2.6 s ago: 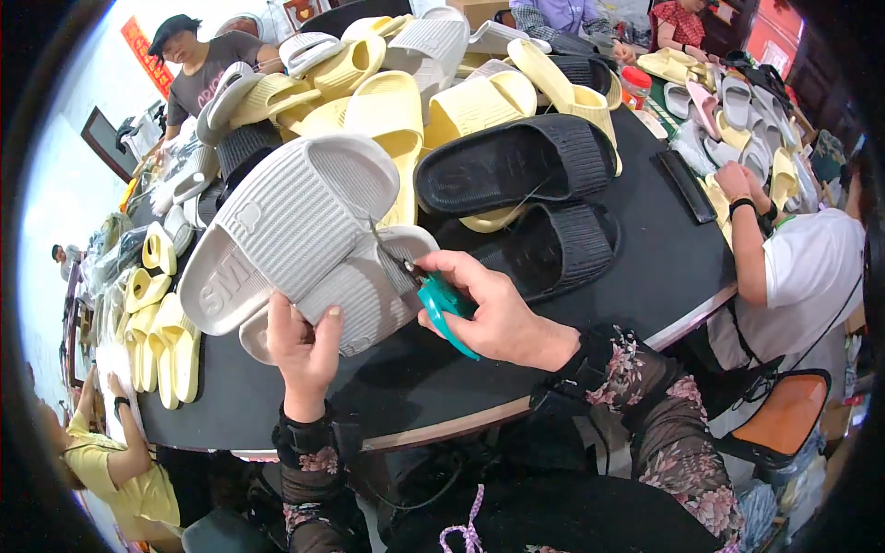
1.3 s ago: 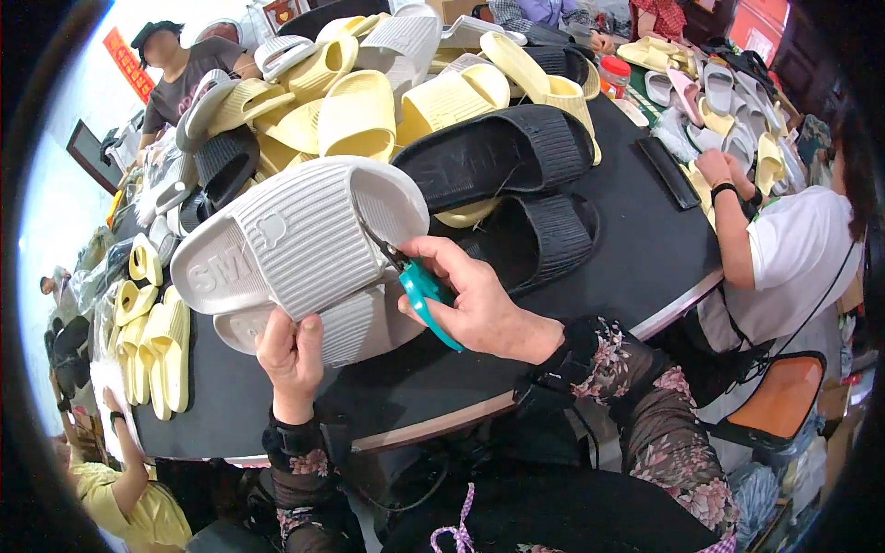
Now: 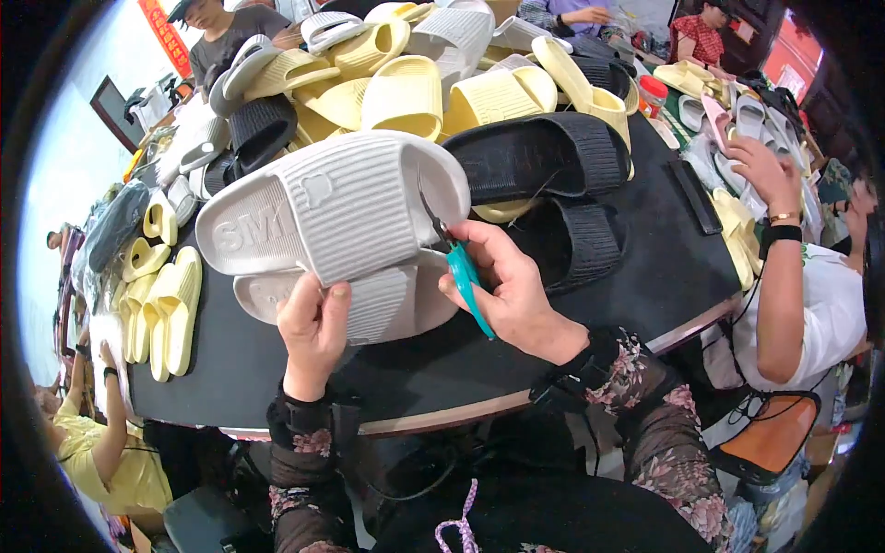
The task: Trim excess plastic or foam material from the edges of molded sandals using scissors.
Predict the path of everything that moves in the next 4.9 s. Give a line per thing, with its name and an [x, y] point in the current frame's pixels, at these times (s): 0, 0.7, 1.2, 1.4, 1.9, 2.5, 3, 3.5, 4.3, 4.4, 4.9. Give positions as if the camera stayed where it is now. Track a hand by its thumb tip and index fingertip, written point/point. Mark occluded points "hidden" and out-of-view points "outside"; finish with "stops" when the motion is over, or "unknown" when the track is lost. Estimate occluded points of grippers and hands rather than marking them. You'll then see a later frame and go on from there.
teal-handled scissors: [458, 261] [459, 272] [483, 258] [492, 257] [569, 213] [510, 235] [461, 254] [434, 269] stops
pair of gray sandals: [335, 238] [323, 241] [377, 251] [404, 224] [521, 174] stops
pair of yellow sandals: [173, 315] [173, 315] [173, 315] [173, 315] [173, 315] [173, 315] [170, 314] [183, 300] [338, 276] [335, 274] [344, 280]
left hand: [342, 284]/[339, 268] [325, 268]/[301, 239] [397, 263]/[376, 230] [414, 255]/[400, 216] [530, 193]/[533, 165] [300, 221]/[300, 196] [169, 309]/[163, 309] [174, 288]/[174, 289] [277, 290]/[274, 297] [281, 286]/[276, 293] [314, 297]/[296, 304]
right hand: [442, 283]/[451, 231] [440, 292]/[442, 238] [460, 285]/[467, 224] [461, 286]/[486, 213] [537, 236]/[572, 170] [495, 249]/[497, 203] [453, 276]/[445, 224] [423, 276]/[414, 237] [425, 282]/[418, 237] stops

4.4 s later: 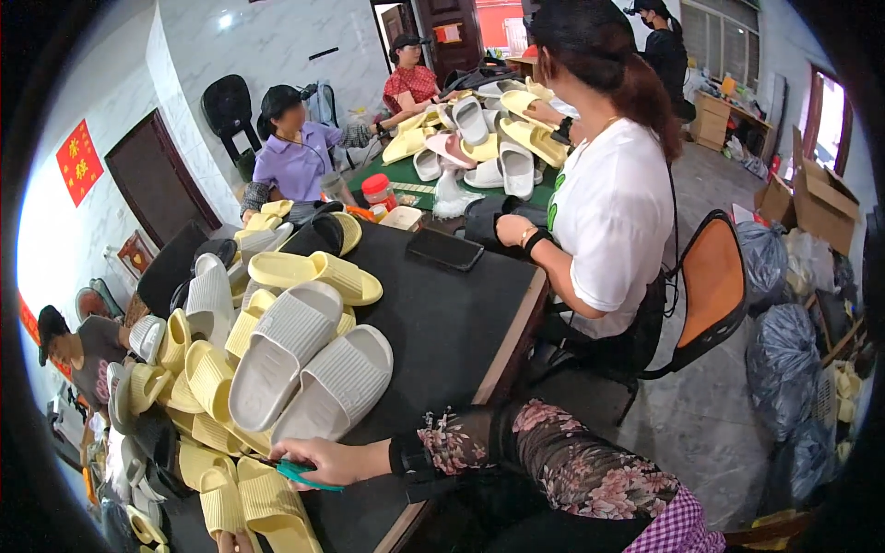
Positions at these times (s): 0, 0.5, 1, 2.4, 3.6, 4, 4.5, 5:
teal-handled scissors: [292, 471] [291, 472] [299, 469] [314, 455] [305, 470] [298, 477] [313, 474] [316, 463]
pair of yellow sandals: [254, 507] [260, 507] [272, 511] [273, 541] [274, 529] [242, 534] outside outside
left hand: [236, 531]/[238, 537] [258, 527]/[254, 537] [258, 527]/[256, 536] [299, 523]/[269, 512] [267, 515]/[264, 517] [248, 536]/[242, 528] outside outside
right hand: [292, 481]/[272, 459] [293, 483]/[270, 460] [298, 477]/[274, 453] [309, 469]/[298, 442] [306, 484]/[287, 461] [302, 491]/[283, 467] [315, 491]/[293, 464] [313, 477]/[298, 456]

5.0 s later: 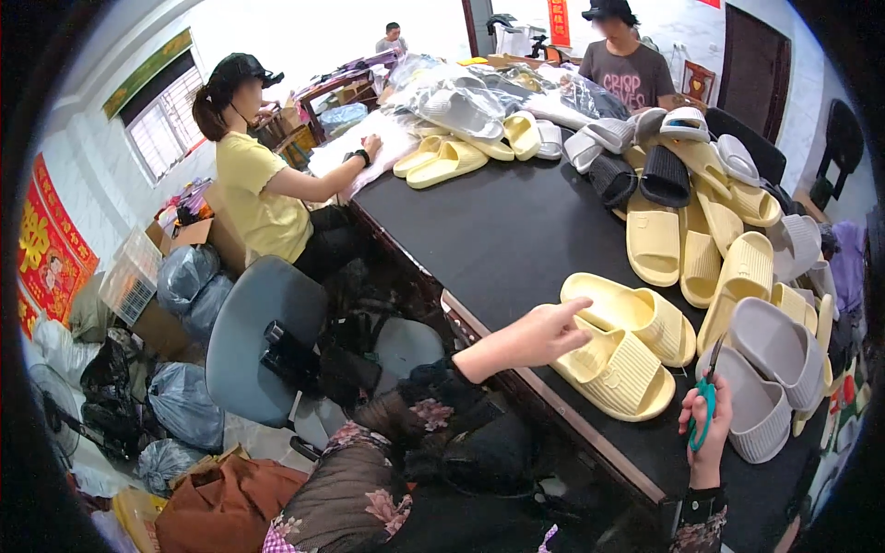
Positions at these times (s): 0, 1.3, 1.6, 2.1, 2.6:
teal-handled scissors: [705, 394] [707, 359] [704, 360] [686, 371] [678, 372]
pair of yellow sandals: [622, 346] [705, 292] [704, 303] [703, 290] [703, 289]
left hand: [585, 334]/[587, 301] [674, 269]/[678, 265] [666, 283]/[676, 269] [663, 278]/[666, 252] [665, 286]/[669, 254]
right hand: [699, 393]/[706, 370] [696, 362]/[708, 343] [696, 365]/[707, 342] [673, 381]/[689, 356] [671, 384]/[687, 362]

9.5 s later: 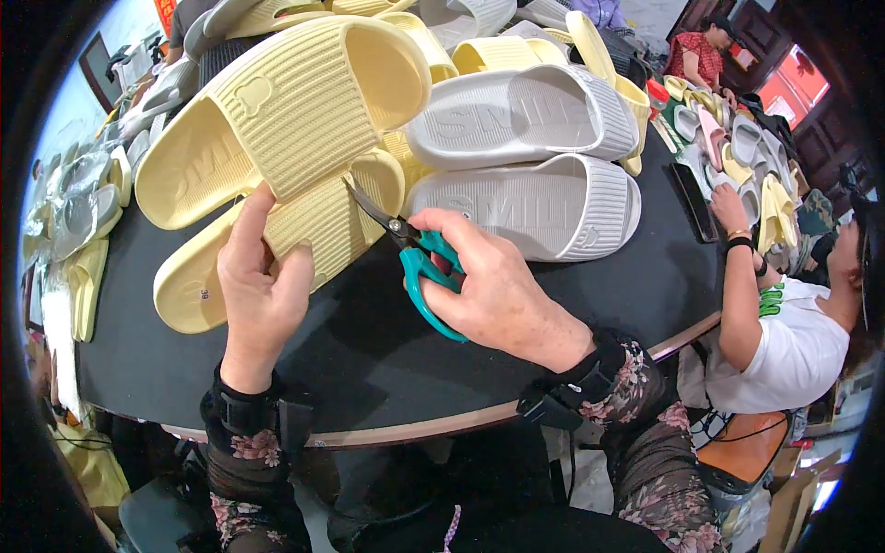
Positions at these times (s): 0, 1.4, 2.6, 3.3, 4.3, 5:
teal-handled scissors: [413, 249] [419, 248] [507, 257] [652, 216] [388, 288] [382, 288]
pair of yellow sandals: [283, 173] [304, 189] [430, 199] [544, 190] [552, 195] [552, 195]
left hand: [289, 249]/[277, 179] [288, 240]/[280, 174] [427, 220]/[423, 177] [553, 217]/[539, 168] [218, 185]/[213, 171] [223, 142]/[228, 139]
right hand: [424, 275]/[424, 224] [418, 271]/[424, 218] [498, 295]/[494, 212] [639, 250]/[639, 168] [378, 316]/[364, 256] [377, 317]/[367, 264]

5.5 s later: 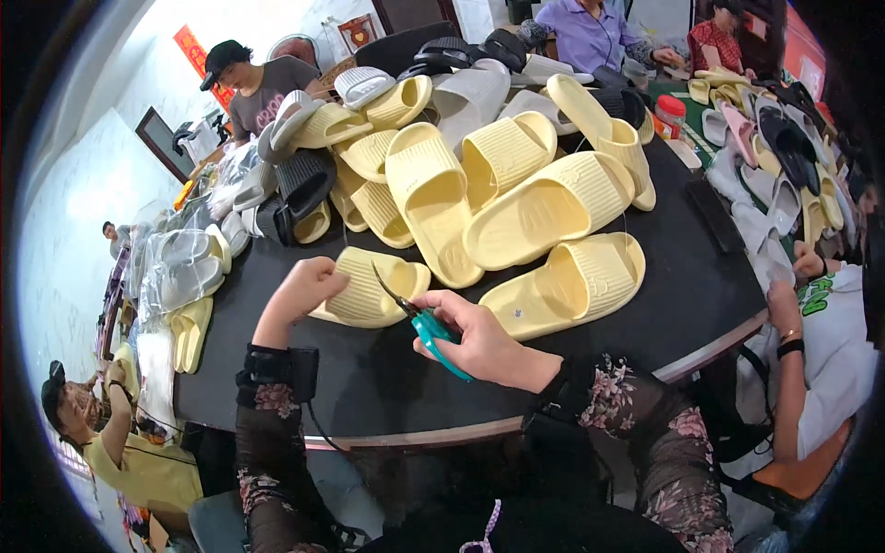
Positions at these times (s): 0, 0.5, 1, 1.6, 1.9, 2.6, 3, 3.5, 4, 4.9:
teal-handled scissors: [423, 324] [424, 323] [422, 325] [418, 325] [418, 324] [415, 324] [405, 327] [407, 329] [427, 314] [429, 325]
pair of yellow sandals: [371, 263] [345, 290] [347, 263] [356, 275] [361, 278] [356, 324] [302, 330] [362, 339] [338, 284] [325, 274]
left hand: [342, 279]/[337, 282] [295, 322]/[298, 315] [314, 259]/[324, 243] [342, 253]/[344, 220] [346, 247]/[343, 257] [340, 312]/[327, 326] [261, 305]/[269, 312] [321, 325]/[335, 312] [311, 286]/[308, 260] [319, 297]/[296, 265]

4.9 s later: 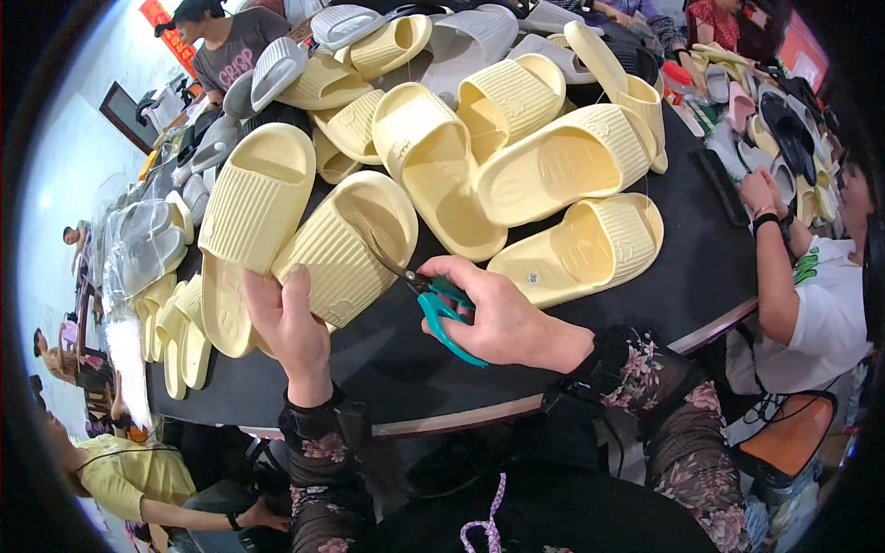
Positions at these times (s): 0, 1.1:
pair of yellow sandals: [301, 242] [323, 231]
left hand: [295, 269]/[264, 231] [320, 277]/[316, 250]
right hand: [432, 319]/[427, 275] [434, 304]/[440, 252]

